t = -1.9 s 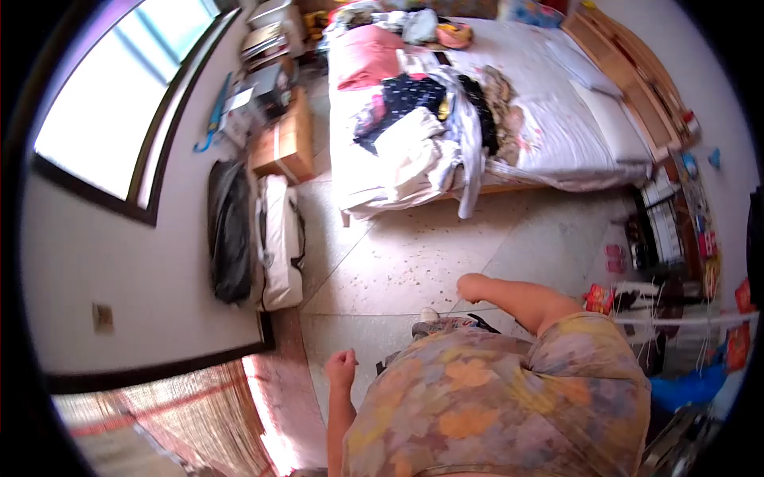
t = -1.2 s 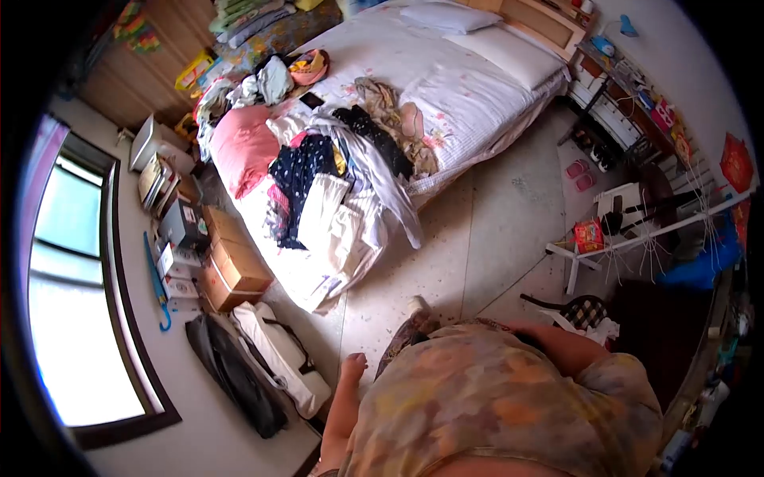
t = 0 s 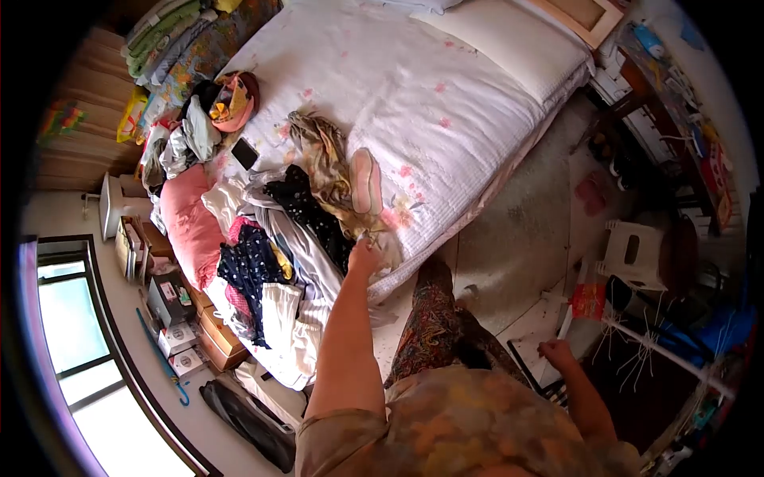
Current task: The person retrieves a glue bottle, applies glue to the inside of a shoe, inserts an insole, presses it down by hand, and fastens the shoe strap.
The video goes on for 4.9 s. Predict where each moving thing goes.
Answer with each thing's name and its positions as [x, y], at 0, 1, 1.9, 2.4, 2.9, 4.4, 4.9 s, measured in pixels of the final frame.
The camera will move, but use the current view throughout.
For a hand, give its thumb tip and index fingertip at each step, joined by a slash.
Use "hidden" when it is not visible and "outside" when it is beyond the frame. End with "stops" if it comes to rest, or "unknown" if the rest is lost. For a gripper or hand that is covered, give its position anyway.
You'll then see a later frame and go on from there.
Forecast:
beige insole: [359, 181] [368, 171] [572, 151] [597, 151] [618, 205] [646, 63] [654, 69]
beige insole: [374, 187] [374, 170] [597, 151] [636, 203] [653, 236] [650, 67] [657, 71]
left hand: [376, 248]/[369, 242] [378, 178]/[370, 186] [572, 126]/[569, 130] [609, 114]/[632, 136] [628, 171]/[629, 182] [641, 47]/[637, 51] [638, 80]/[632, 80]
right hand: [539, 346]/[541, 352] [516, 286]/[512, 287] [596, 166]/[585, 168] [654, 205]/[642, 194] [667, 232]/[659, 224] [645, 224]/[642, 231] [605, 281]/[602, 286]

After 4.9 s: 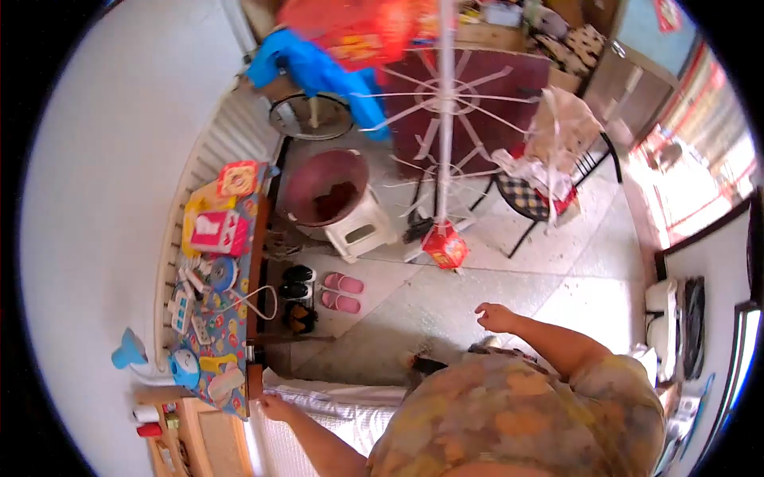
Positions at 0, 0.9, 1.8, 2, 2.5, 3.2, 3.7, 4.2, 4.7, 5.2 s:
long-handled broom and dustpan set: hidden [570, 181] [570, 181] [570, 176] [583, 169] [600, 141] stops
black chair draped with clothes: [540, 181] [540, 181] [540, 181] [542, 169] [540, 174] [545, 166] [550, 163] [564, 160] [569, 167] [610, 179]
left hand: [261, 394]/[263, 393] [485, 269]/[485, 272] [618, 172]/[611, 171] [625, 171]/[614, 167] [616, 173]/[608, 170] [614, 173]/[607, 170] [614, 174]/[608, 170] [620, 177]/[610, 168] [625, 280]/[613, 280] [611, 320]/[607, 323]
right hand: [479, 322]/[477, 313] [619, 262]/[617, 260] [623, 113]/[627, 104] [616, 107]/[610, 101] [621, 101]/[619, 101] [624, 88]/[623, 88] [630, 105]/[628, 102] [616, 142]/[607, 146] [611, 151]/[613, 154] [650, 168]/[652, 172]

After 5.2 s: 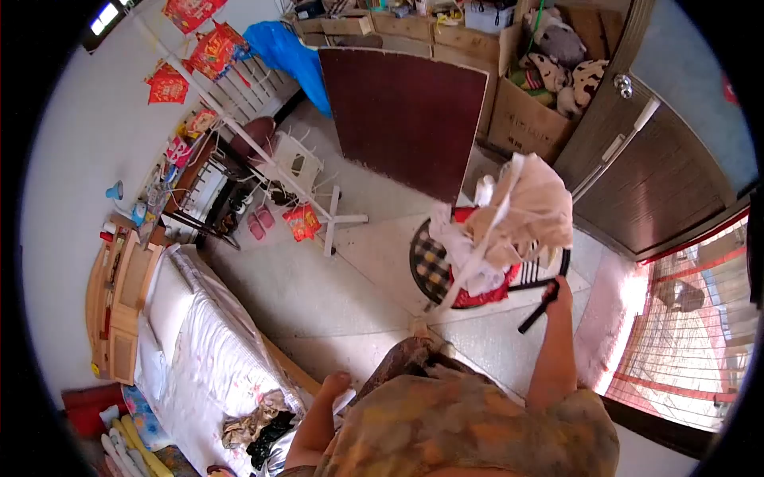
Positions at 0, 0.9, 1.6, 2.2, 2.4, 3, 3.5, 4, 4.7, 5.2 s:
black chair draped with clothes: [477, 250] [499, 269] [443, 158] hidden hidden hidden hidden hidden hidden hidden
left hand: [350, 382]/[349, 382] [352, 307]/[353, 307] [332, 180]/[329, 188] [358, 59]/[361, 64] [345, 47]/[348, 51] [338, 17]/[341, 20] [355, 0]/outside outside outside outside
right hand: [558, 274]/[557, 282] [620, 287]/[631, 288] [439, 95]/[441, 93] [435, 27]/[438, 25] [437, 24]/[445, 23] [436, 26]/[455, 16] [438, 24]/[454, 15] unknown

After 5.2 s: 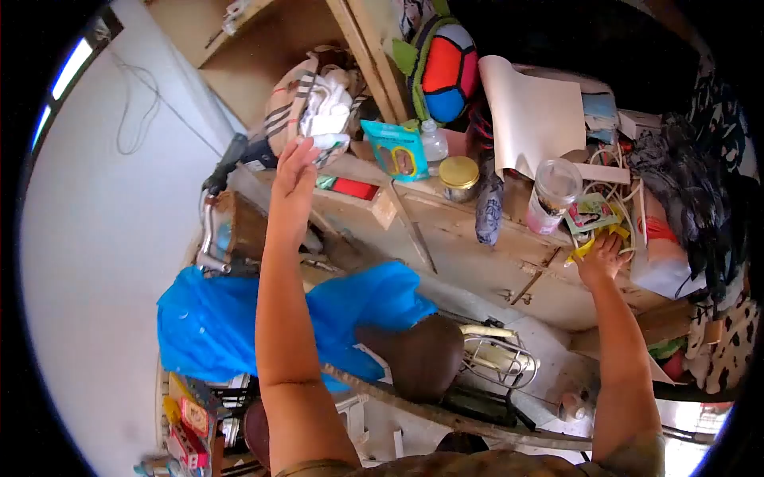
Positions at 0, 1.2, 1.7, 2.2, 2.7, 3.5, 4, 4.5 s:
left hand: [312, 168]/[312, 143] outside outside outside outside outside outside outside
right hand: [576, 259]/[608, 231] outside outside outside outside outside outside outside

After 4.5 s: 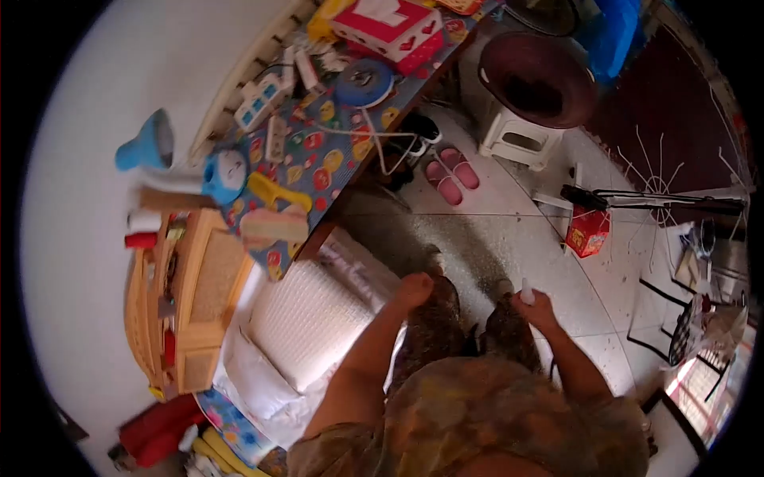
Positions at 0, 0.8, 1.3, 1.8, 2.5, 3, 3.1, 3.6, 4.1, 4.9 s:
white glue bottle with green label: [528, 295] [501, 292] [505, 288] [511, 304] [498, 358] [486, 389] [481, 391] [468, 415] stops
black strap shoe with tan lining: [401, 167] [405, 166] [401, 168] [461, 220] [481, 349] [463, 369] [455, 379] [436, 399] [439, 402] [440, 405]
left hand: [430, 283]/[431, 284] [409, 184]/[407, 174] [408, 182]/[401, 170] [449, 243]/[453, 233] [441, 372]/[443, 373] [442, 388]/[446, 389] [450, 392]/[458, 391] [445, 398]/[447, 395] [445, 406]/[452, 405] [445, 405]/[451, 412]
right hand: [514, 303]/[516, 301] [487, 287]/[490, 284] [493, 285]/[494, 284] [500, 300]/[501, 301] [484, 355]/[492, 348] [471, 383]/[479, 377] [466, 385]/[474, 380] [452, 411]/[457, 404] stops

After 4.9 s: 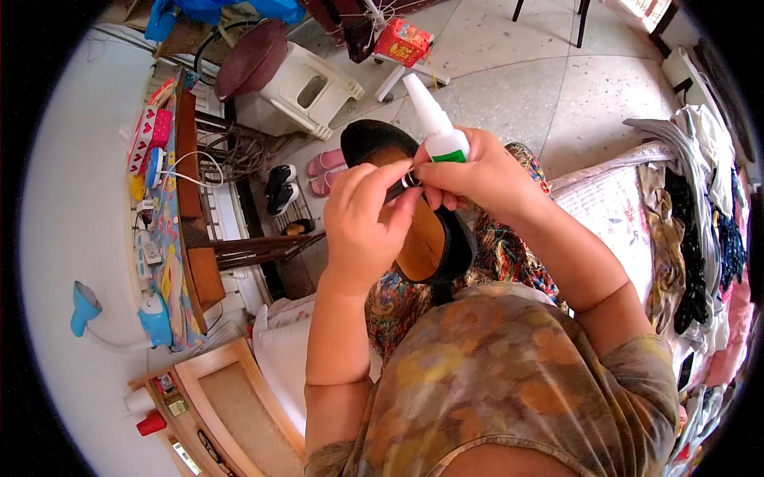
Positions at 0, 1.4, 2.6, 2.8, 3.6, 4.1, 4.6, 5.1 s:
white glue bottle with green label: [442, 134] [426, 91] [435, 125] [439, 120] [413, 133] [430, 156] [437, 168] [426, 162]
black strap shoe with tan lining: [409, 205] [384, 161] [353, 170] [364, 178] [373, 187] [379, 193] [395, 199] [381, 193]
left hand: [411, 193]/[405, 169] [365, 163]/[375, 153] [322, 175]/[341, 159] [322, 182]/[358, 157] unknown
right hand: [423, 169]/[420, 167] [407, 140]/[389, 129] [419, 124]/[412, 130] [429, 112]/[416, 119] [408, 142]/[391, 137] [419, 138]/[450, 146] [440, 179]/[460, 164] [421, 157]/[451, 144]

